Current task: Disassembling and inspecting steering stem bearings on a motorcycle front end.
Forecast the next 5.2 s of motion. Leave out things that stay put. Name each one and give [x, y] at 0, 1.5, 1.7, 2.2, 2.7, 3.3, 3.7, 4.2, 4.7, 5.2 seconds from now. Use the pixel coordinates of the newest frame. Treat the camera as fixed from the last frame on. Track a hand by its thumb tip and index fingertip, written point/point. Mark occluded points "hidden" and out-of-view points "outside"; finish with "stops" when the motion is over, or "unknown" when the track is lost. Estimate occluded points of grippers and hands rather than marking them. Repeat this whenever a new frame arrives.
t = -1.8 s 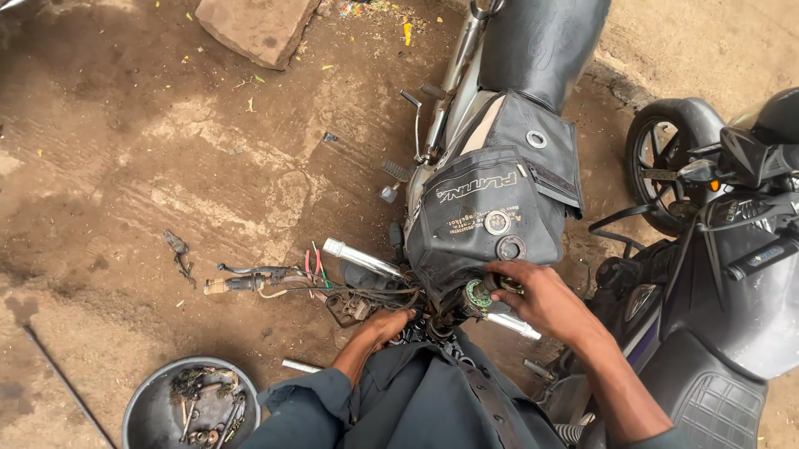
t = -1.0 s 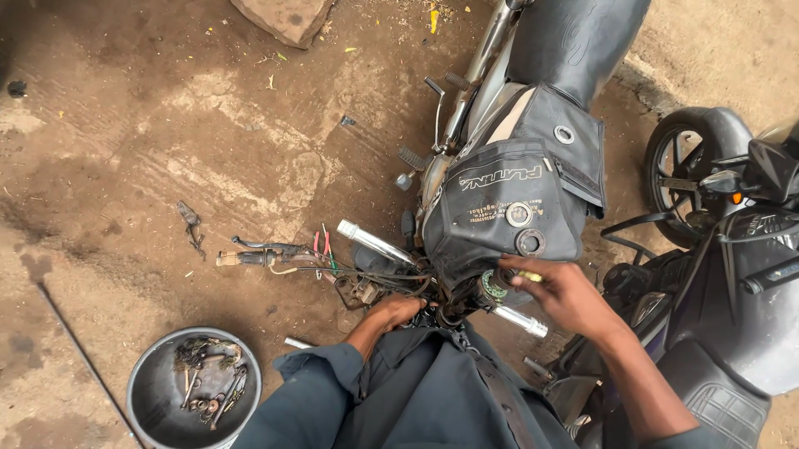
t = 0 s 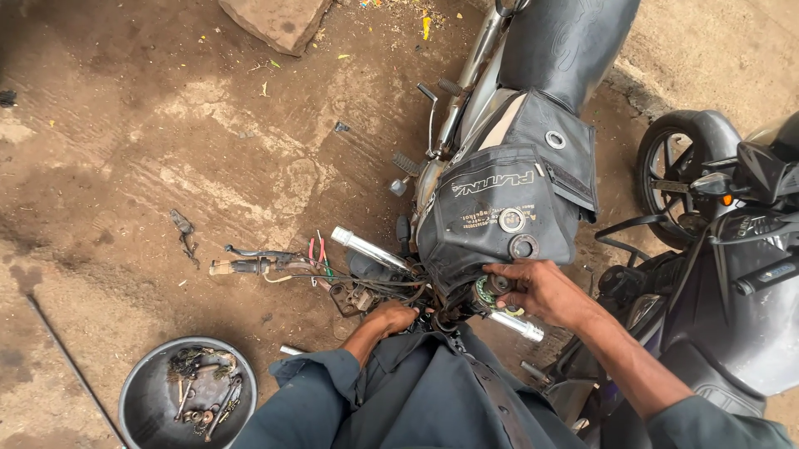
dark cylindrical metal sleeve: [499, 283] [510, 266] [538, 242] [553, 198] stops
dark steel bearing race ring: [523, 247] [523, 247] [523, 247] [523, 247] [527, 244] [496, 271] [488, 278] stops
brass-coloured steering stem nut: [512, 311] hidden hidden hidden hidden hidden hidden hidden [576, 299] [538, 271]
left hand: [418, 309]/[402, 327] [423, 286]/[404, 300] [425, 287]/[400, 300] [417, 287]/[394, 303] [417, 288]/[395, 307] [419, 289]/[400, 312] [421, 287]/[402, 313] [419, 289]/[404, 298] [421, 288]/[399, 303] [423, 289]/[409, 300]
right hand: [501, 308]/[484, 268] [506, 284]/[489, 253] [533, 262]/[515, 234] [541, 221]/[552, 184] [525, 267]/[529, 225] [502, 298]/[486, 250] [500, 296]/[475, 255] [498, 297]/[476, 259] [569, 253]/[549, 252] [544, 275]/[540, 264]

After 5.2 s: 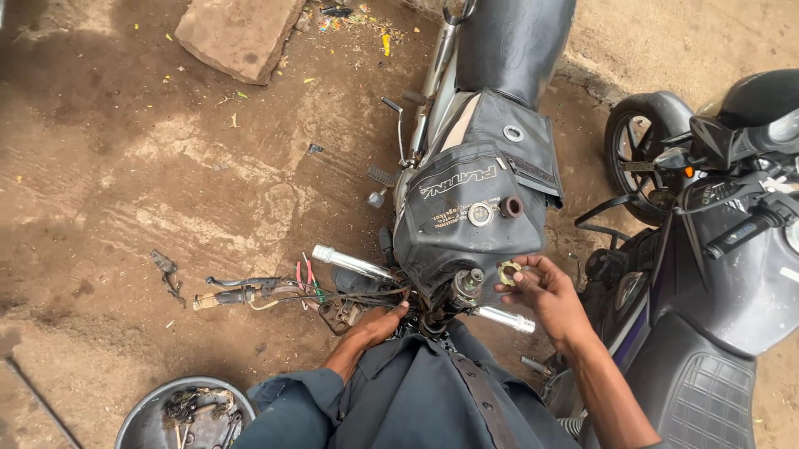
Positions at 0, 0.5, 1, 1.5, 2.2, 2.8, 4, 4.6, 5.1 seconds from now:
brass-coloured steering stem nut: [509, 272] [475, 269] [472, 272] [472, 270] [471, 269] [472, 270] stops
right hand: [514, 275]/[510, 264] [481, 288]/[483, 276] [472, 294]/[464, 262] [459, 288]/[482, 274] [467, 281]/[476, 262] [467, 284]/[468, 247] [459, 268]/[474, 241] [466, 280]/[468, 249] [465, 267]/[481, 235]

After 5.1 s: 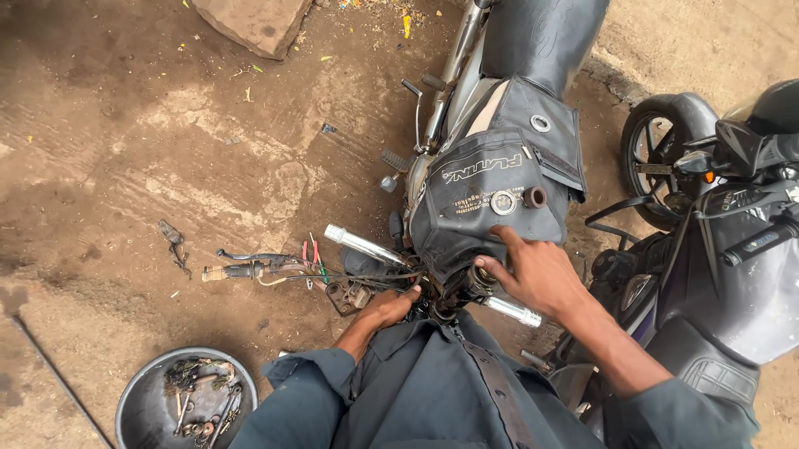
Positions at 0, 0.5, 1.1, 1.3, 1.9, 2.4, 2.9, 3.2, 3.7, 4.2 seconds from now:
right hand: [480, 261]/[498, 231] [477, 256]/[497, 243] [474, 265]/[488, 240] [474, 258]/[498, 246] [480, 262]/[506, 258] [484, 267]/[492, 254] [478, 272]/[485, 249] [478, 269]/[487, 243] [477, 263]/[513, 273] [478, 264]/[500, 260]

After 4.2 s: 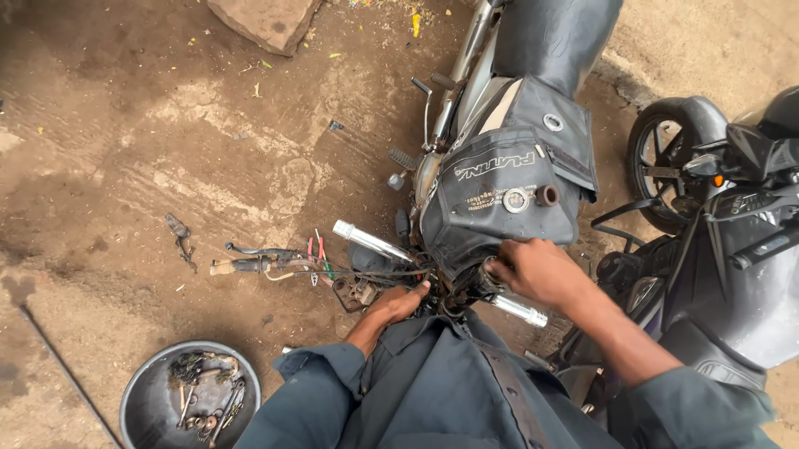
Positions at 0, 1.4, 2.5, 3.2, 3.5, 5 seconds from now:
right hand: [488, 265]/[510, 263] [487, 264]/[515, 262] [491, 275]/[501, 254] [493, 269]/[504, 246] [486, 260]/[520, 268] [488, 271]/[501, 245]

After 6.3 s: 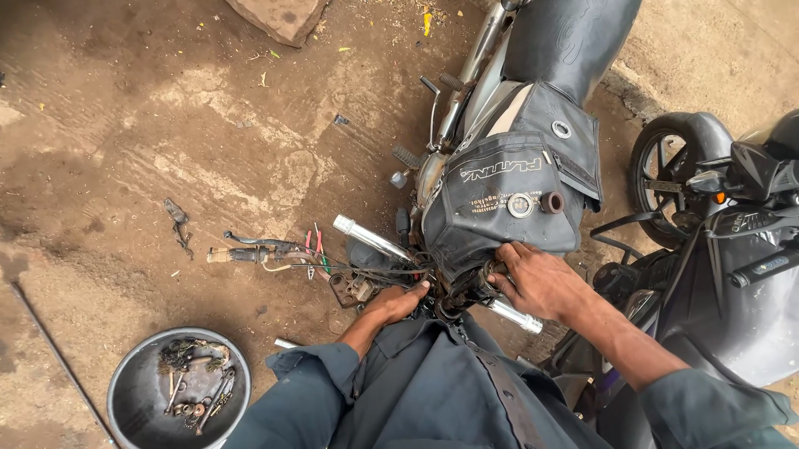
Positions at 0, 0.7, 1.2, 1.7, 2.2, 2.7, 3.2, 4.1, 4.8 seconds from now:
black steering stem with lower fork clamp: [442, 309] [441, 311] [438, 313] [439, 313] [438, 314] [432, 318] [440, 321] [444, 323] [447, 325]
left hand: [428, 281]/[403, 304] [425, 282]/[402, 303] [424, 285]/[401, 308] [426, 284]/[401, 307] [424, 284]/[401, 311] [420, 289]/[404, 309] [418, 298]/[406, 312] stops
right hand: [493, 276]/[505, 256] [487, 277]/[510, 256] [500, 288]/[491, 257] [490, 277]/[513, 264] [497, 283]/[503, 260] [498, 281]/[515, 263] [492, 261]/[521, 257] [466, 325]/[468, 315] [519, 269]/[525, 251]

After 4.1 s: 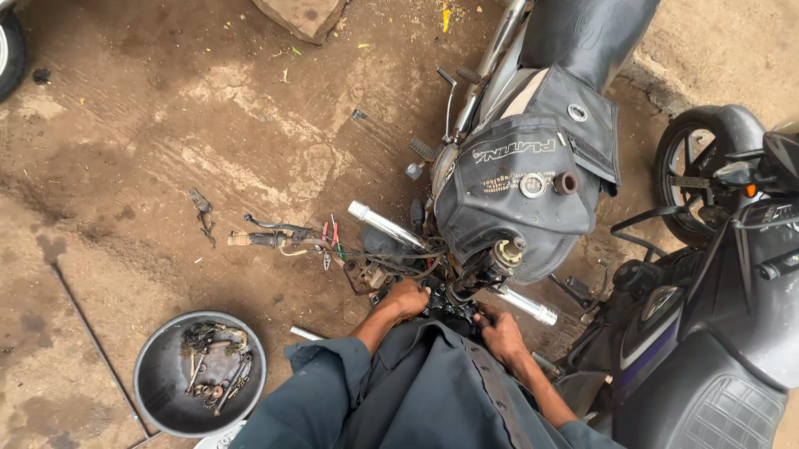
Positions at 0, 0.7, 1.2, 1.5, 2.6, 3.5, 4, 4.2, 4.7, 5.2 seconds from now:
brass-coloured steering stem nut: [507, 253] [507, 253] [506, 256] [507, 254] [512, 265] [507, 263] [517, 272] [501, 281] stops
black steering stem with lower fork clamp: [453, 313] [457, 314] [452, 316] [453, 313] [453, 322] [448, 319] [446, 322] [450, 339] [440, 316] [465, 323]
left hand: [430, 289]/[420, 303] [432, 290]/[420, 308] [429, 286]/[419, 306] [428, 285]/[420, 304] [431, 290]/[422, 310] [428, 289]/[419, 309] [418, 295]/[416, 308] [342, 340]/[341, 338] outside outside
right hand: [475, 316]/[477, 306] [532, 257]/[538, 240] [508, 264]/[513, 242] [498, 247]/[524, 244] [522, 274]/[503, 247] [513, 271]/[516, 243] [522, 265]/[535, 247] [540, 293]/[550, 277] [441, 330]/[434, 332] [496, 320]/[490, 322]

